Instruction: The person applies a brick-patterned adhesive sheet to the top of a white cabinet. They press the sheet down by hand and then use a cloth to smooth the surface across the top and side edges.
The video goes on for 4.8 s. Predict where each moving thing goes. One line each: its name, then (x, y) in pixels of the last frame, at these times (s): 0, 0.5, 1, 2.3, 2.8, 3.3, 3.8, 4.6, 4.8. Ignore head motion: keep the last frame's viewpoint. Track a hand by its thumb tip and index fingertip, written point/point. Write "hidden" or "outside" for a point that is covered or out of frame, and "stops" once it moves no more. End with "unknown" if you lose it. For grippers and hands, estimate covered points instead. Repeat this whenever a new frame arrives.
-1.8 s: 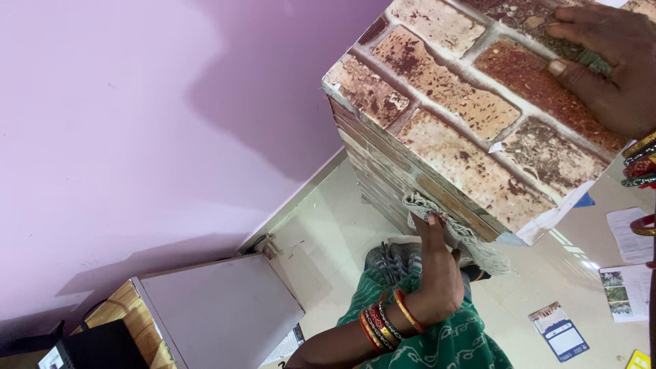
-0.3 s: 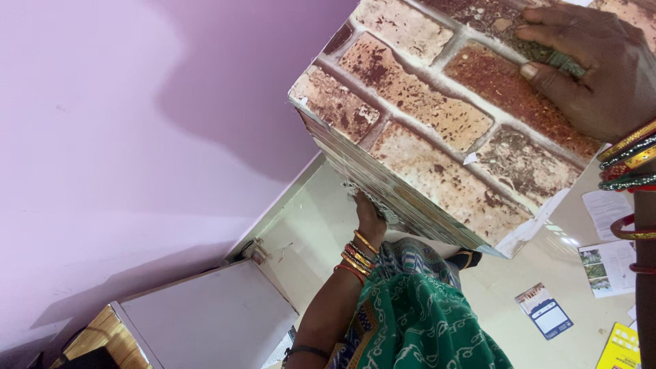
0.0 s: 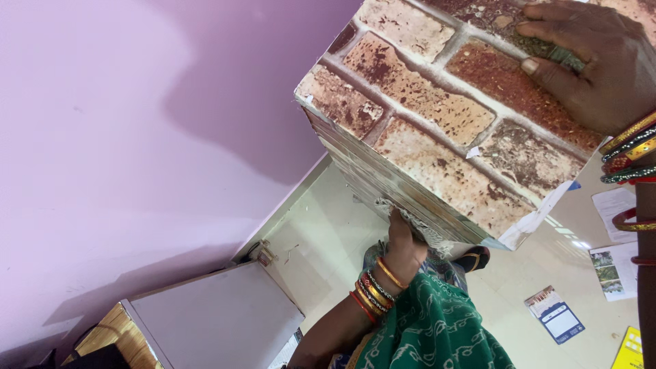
grey knitted cloth with red stripe: (412, 223) (382, 175) (358, 176) (434, 201) (320, 125) (328, 130) (427, 209) (374, 195) (378, 190)
left hand: (393, 207)/(413, 198) (397, 191)/(361, 165) (347, 166)/(335, 159) (467, 239)/(449, 210) (341, 141)/(303, 116) (352, 149)/(314, 125) (453, 240)/(439, 217) (364, 185)/(349, 181) (382, 192)/(356, 181)
right hand: (526, 69)/(532, 35) (536, 61)/(538, 24) (539, 64)/(542, 25) (531, 63)/(535, 26) (530, 63)/(534, 26) (531, 68)/(536, 31) (531, 67)/(535, 33) (524, 67)/(528, 32) (525, 65)/(528, 30)

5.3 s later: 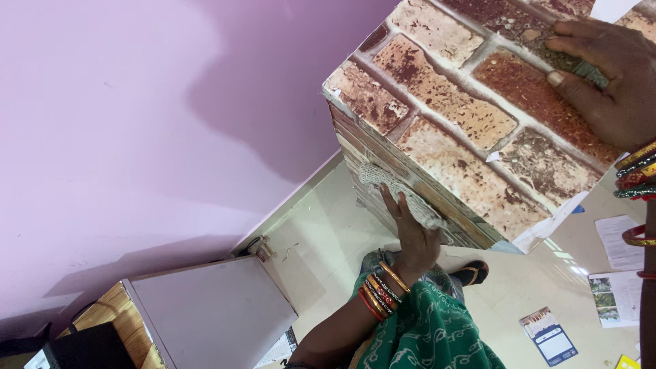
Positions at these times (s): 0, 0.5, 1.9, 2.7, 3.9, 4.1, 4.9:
grey knitted cloth with red stripe: (404, 197) (396, 209) (394, 202) (389, 186) (412, 194) (367, 165) (433, 240)
left hand: (434, 223)/(398, 193) (393, 203)/(382, 194) (387, 191)/(372, 183) (417, 206)/(384, 183) (442, 217)/(393, 188) (380, 172)/(347, 155) (411, 223)/(426, 220)

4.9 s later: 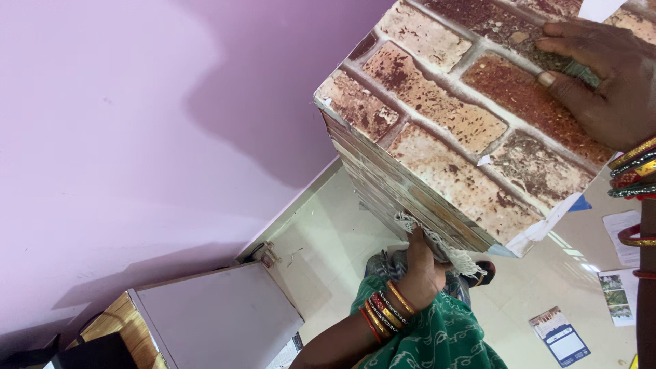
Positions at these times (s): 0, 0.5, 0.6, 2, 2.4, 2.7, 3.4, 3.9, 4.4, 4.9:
grey knitted cloth with red stripe: (436, 242) (409, 222) (398, 214) (427, 211) (341, 143) (366, 164) (359, 181) (387, 190) (402, 138) (441, 147)
left hand: (413, 225)/(428, 222) (391, 210)/(399, 201) (386, 204)/(388, 195) (459, 248)/(428, 211) (366, 160)/(330, 135) (398, 186)/(360, 161) (361, 178)/(341, 167) (406, 203)/(370, 180) (465, 180)/(451, 133) (506, 195)/(484, 127)

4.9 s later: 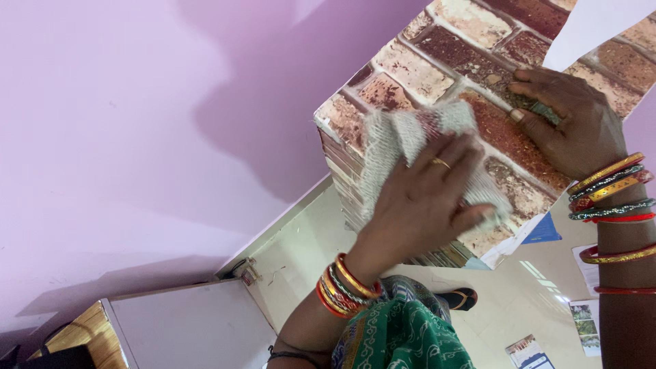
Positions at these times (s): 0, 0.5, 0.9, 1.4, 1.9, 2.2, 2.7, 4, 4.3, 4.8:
grey knitted cloth with red stripe: (428, 164) (380, 119) (412, 144) (406, 127) (464, 165) (461, 167) (395, 100) (472, 204) (412, 157) (394, 132)
left hand: (484, 209)/(466, 148) (436, 158)/(422, 103) (467, 192)/(455, 131) (451, 169)/(448, 113) (511, 214)/(508, 142) (501, 221)/(512, 148) (451, 133)/(435, 75) (508, 272)/(512, 197) (458, 205)/(448, 141) (443, 168)/(428, 110)
right hand: (519, 118)/(515, 85) (514, 119)/(513, 86) (512, 122)/(513, 86) (512, 123)/(511, 87) (523, 120)/(514, 87) (533, 116)/(519, 82) (531, 112)/(523, 79) (533, 115)/(529, 81) stops

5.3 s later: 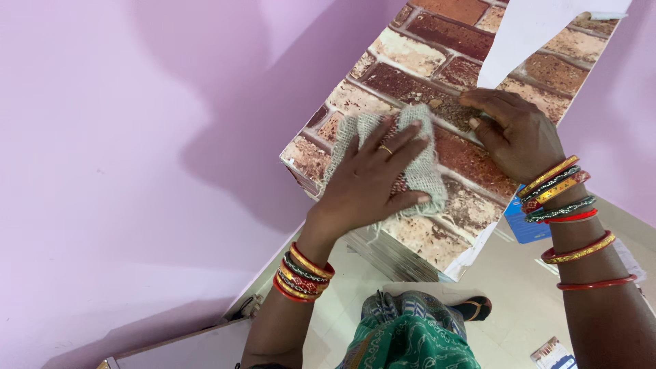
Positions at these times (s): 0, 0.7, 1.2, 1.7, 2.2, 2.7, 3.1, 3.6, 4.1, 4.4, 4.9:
grey knitted cloth with red stripe: (387, 166) (436, 185) (367, 118) (445, 177) (375, 154) (393, 188) (426, 232) (320, 166) (402, 259) (311, 193) (376, 242)
left hand: (428, 200)/(424, 140) (473, 236)/(476, 167) (408, 149)/(399, 96) (482, 230)/(491, 160) (412, 189)/(405, 131) (437, 238)/(426, 173) (463, 287)/(454, 223) (344, 206)/(313, 170) (424, 299)/(383, 253) (342, 222)/(306, 199) (394, 274)/(363, 242)
right hand: (475, 124)/(465, 98) (478, 110)/(481, 79) (479, 112)/(478, 86) (509, 103)/(503, 63) (497, 110)/(491, 79) (472, 128)/(473, 102) stops

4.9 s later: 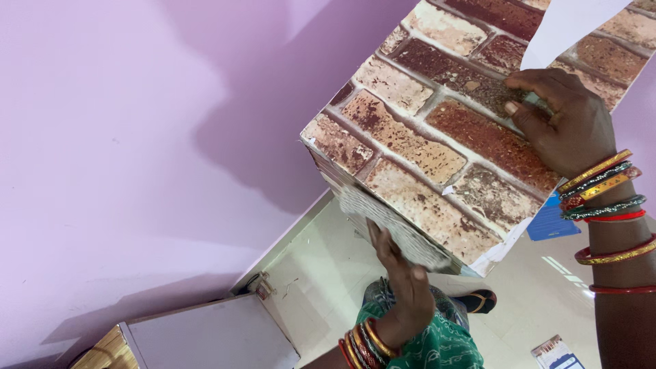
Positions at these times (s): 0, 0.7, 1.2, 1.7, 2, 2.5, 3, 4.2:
grey knitted cloth with red stripe: (395, 228) (336, 191) (404, 231) (357, 211) (345, 201) (365, 202) (352, 213) (350, 176)
left hand: (412, 261)/(380, 227) (337, 193)/(318, 184) (441, 265)/(396, 237) (375, 223)/(350, 210) (357, 210)/(336, 200) (399, 227)/(357, 204) (355, 213)/(341, 209) (392, 215)/(357, 187)

